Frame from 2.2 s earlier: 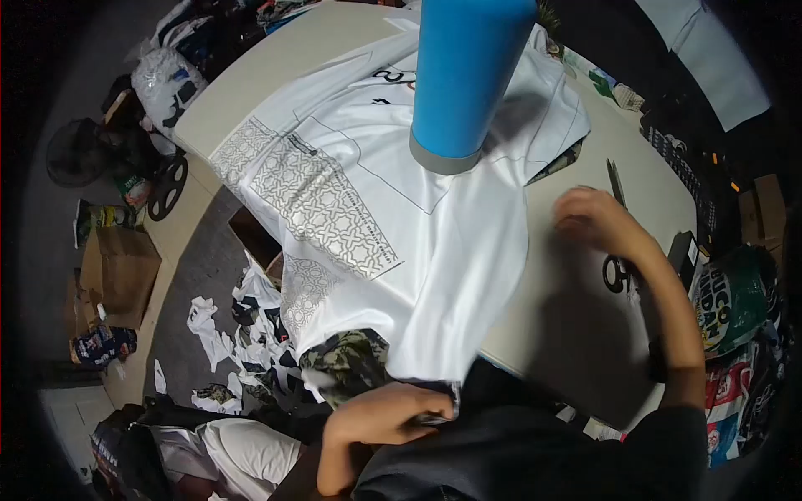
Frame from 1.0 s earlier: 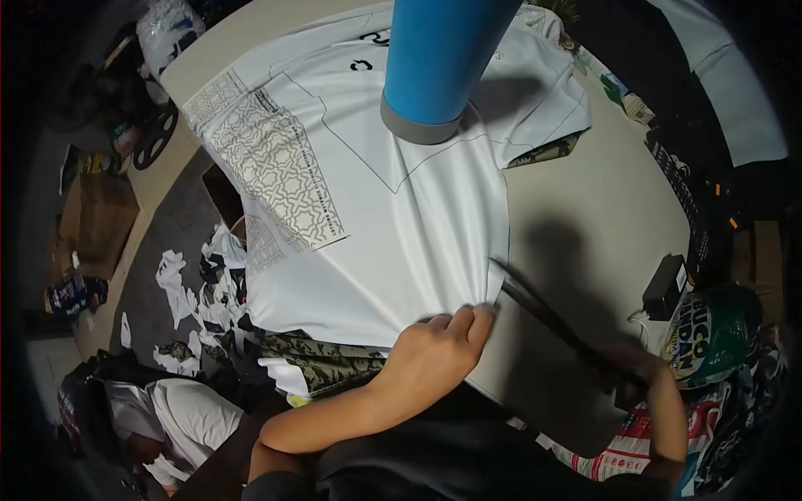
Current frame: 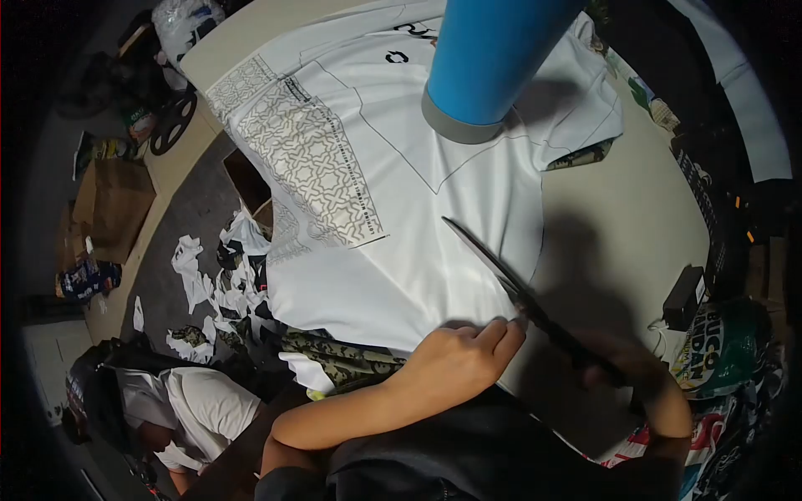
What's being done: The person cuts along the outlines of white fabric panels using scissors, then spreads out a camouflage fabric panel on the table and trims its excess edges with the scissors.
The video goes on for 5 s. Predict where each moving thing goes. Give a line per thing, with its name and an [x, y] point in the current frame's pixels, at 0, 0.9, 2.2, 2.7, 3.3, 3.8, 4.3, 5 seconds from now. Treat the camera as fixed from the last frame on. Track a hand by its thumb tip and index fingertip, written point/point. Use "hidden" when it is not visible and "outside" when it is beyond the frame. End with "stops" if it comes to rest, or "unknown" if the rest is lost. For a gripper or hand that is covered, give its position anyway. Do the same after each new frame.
large black scissors: [526, 304] [465, 249] [459, 232] [424, 201] [423, 200] [404, 178] [419, 183] [406, 167]
white printed fabric sheet: [407, 182] [364, 150] [357, 138] [351, 139] [343, 141] [340, 132] stops
left hand: [493, 350]/[508, 327] [427, 251]/[338, 161] [396, 205]/[332, 125] unknown
right hand: [576, 378]/[560, 365] [505, 340]/[491, 324] [511, 298]/[493, 309] [460, 260]/[458, 279] [455, 262]/[451, 264] [440, 225]/[440, 239] [472, 222]/[459, 245] [453, 210]/[451, 230]

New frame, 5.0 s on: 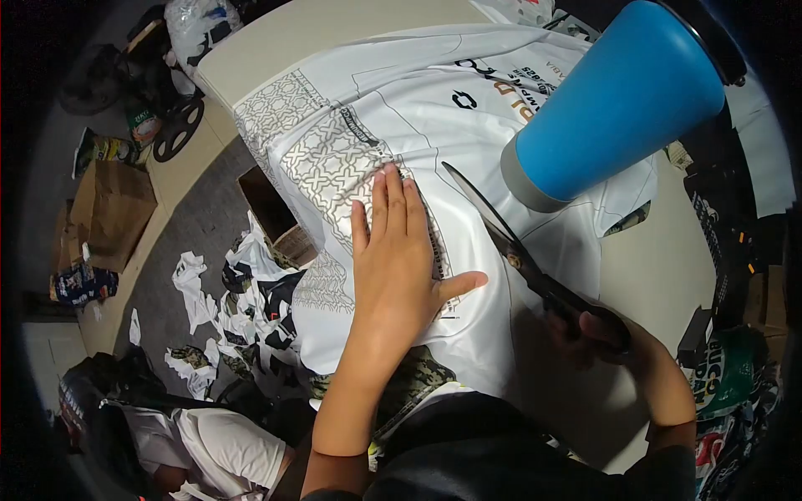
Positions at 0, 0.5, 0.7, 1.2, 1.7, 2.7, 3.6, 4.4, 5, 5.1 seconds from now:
large black scissors: [521, 259] [514, 252] [514, 251] [514, 249] [673, 347] [719, 275] hidden [690, 327] [688, 347] [687, 390]
blue water bottle: [618, 105] [618, 105] [618, 105] [618, 105] [618, 105] [618, 105] [732, 290] [719, 259] stops
white printed fabric sheet: [435, 195] [433, 198] [433, 199] [432, 201] [459, 177] [543, 190] [533, 262] [550, 282] [532, 325] [526, 297]
right hand: [583, 323]/[558, 326] [573, 309]/[558, 320] [570, 304]/[556, 317] [564, 301]/[558, 310] [680, 421]/[679, 418] [685, 305]/[721, 254] [708, 342]/[738, 294] [678, 336]/[693, 310] [693, 358]/[687, 363] [689, 420]/[683, 416]

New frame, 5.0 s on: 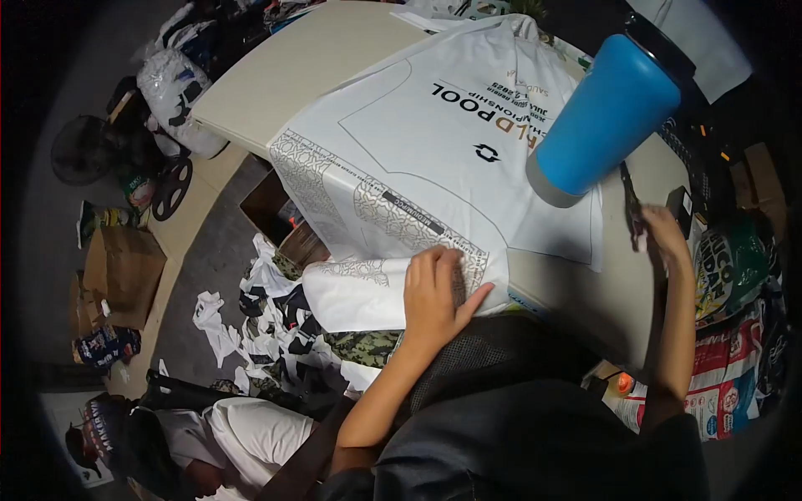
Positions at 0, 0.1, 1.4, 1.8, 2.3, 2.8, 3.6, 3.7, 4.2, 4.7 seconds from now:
large black scissors: [632, 205] [650, 240] [543, 306] [543, 304] [551, 288] [532, 257] [533, 253] [531, 248] [514, 236] [500, 224]
white printed fabric sheet: [432, 182] [430, 175] [442, 199] [439, 199] [444, 193] [429, 181] [427, 179] [427, 179] [424, 170] [415, 161]
left hand: [475, 270]/[465, 263] [471, 275]/[464, 267] [505, 305]/[514, 288] [503, 305]/[511, 290] [498, 305]/[508, 291] [495, 303]/[502, 293] [487, 303]/[492, 294] [487, 299]/[491, 294] [487, 297]/[489, 293] [480, 297]/[482, 295]
right hand: [642, 213]/[640, 221] [669, 266]/[662, 267] [568, 353]/[550, 360] [570, 348]/[560, 357] [591, 328]/[579, 332] [587, 301]/[566, 307] [590, 298]/[570, 287] [593, 287]/[566, 281] [575, 278]/[557, 274] [561, 257]/[545, 259]

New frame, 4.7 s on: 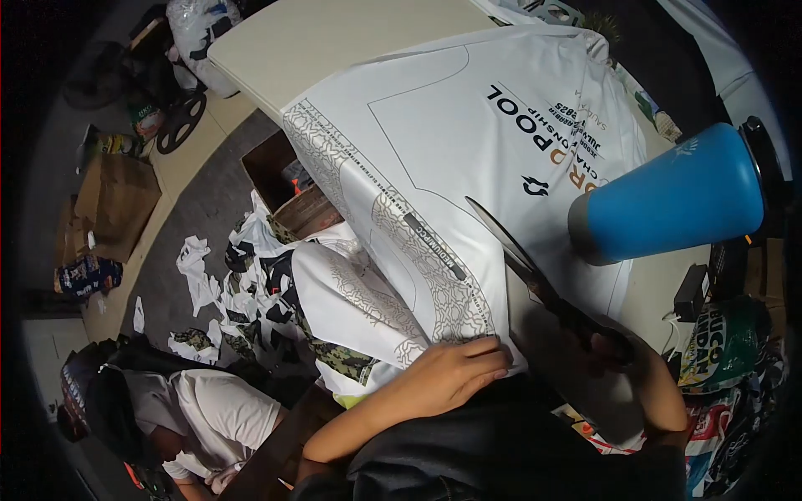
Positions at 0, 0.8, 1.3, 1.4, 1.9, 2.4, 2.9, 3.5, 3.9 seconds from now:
large black scissors: [533, 278] [534, 282] [512, 254] [508, 251] [503, 248] [502, 246] [499, 243] [495, 232] [498, 216]
white printed fabric sheet: [464, 188] [443, 180] [441, 172] [440, 171] [435, 179] [426, 179] [419, 182] [413, 183] [405, 181]
left hand: [496, 373]/[497, 369] [484, 375]/[482, 375] [482, 379]/[477, 377] [480, 379]/[475, 377] [473, 382]/[465, 383] [444, 394]/[435, 398] [431, 401]/[426, 404] [426, 405]/[423, 406] [426, 409]/[427, 409]
right hand: [584, 338]/[567, 330] [586, 319]/[570, 325] [577, 306]/[556, 314] [569, 302]/[548, 301] [571, 293]/[549, 299] [569, 290]/[542, 288] [569, 283]/[561, 288] [570, 298]/[586, 282] [584, 276]/[597, 255]

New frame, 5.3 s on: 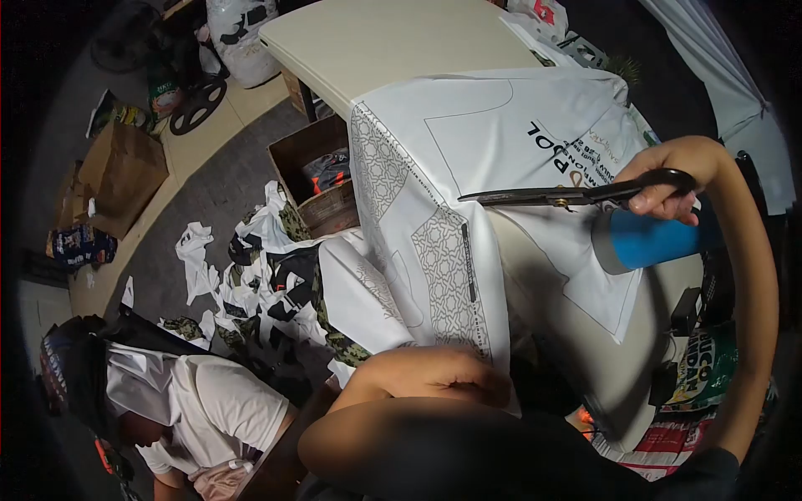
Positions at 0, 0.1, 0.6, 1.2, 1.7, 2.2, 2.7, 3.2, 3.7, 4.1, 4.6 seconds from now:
large black scissors: [560, 197] [561, 192] [569, 190] [567, 195] [567, 197] [603, 212] [712, 416] [659, 300] [670, 288] stops
blue water bottle: [660, 235] [660, 235] [660, 235] [660, 235] [660, 235] [660, 235] [660, 235] [660, 235] [729, 211] [764, 257] [728, 255]
white printed fabric sheet: [476, 185] [475, 182] [478, 172] [478, 169] [476, 167] [477, 167] [543, 181] [583, 188] [547, 174] [563, 179] [531, 180]
left hand: [486, 410]/[492, 412] [488, 409]/[499, 408] [506, 405]/[509, 413] [517, 400]/[515, 410] [514, 407]/[511, 416] [505, 408]/[507, 414] [530, 393]/[532, 395] [541, 369]/[537, 370] [452, 323]/[437, 302] [452, 272]/[437, 253] [462, 281]/[457, 266]
right hand: [630, 206]/[662, 206] [628, 194]/[661, 197] [633, 176]/[655, 181] [622, 163]/[646, 167] [628, 170]/[650, 170] [701, 241]/[698, 210] [735, 408]/[746, 365] [668, 333]/[672, 328] [665, 226]/[695, 213] [729, 242]/[752, 267] [707, 248]/[734, 283]

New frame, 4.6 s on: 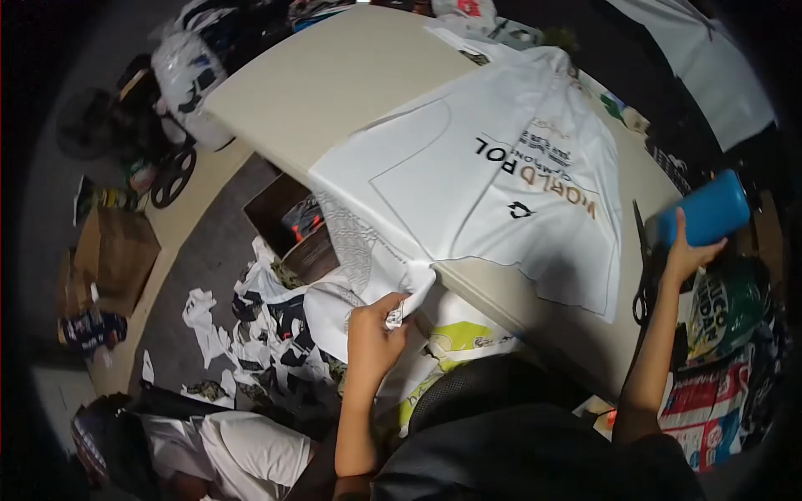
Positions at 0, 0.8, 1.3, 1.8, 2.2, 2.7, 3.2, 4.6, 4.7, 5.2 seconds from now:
blue water bottle: [704, 213] [717, 184] [717, 184] [717, 184] [717, 184] [717, 184] [717, 184] [709, 118] [647, 87] [549, 72]
white printed fabric sheet: [457, 207] [595, 195] hidden [515, 63] [500, 98] [475, 98] [491, 110] [508, 112] stops
left hand: [410, 322]/[403, 309] [339, 419]/[330, 403] unknown
right hand: [679, 211]/[719, 237] [673, 129]/[669, 121] unknown

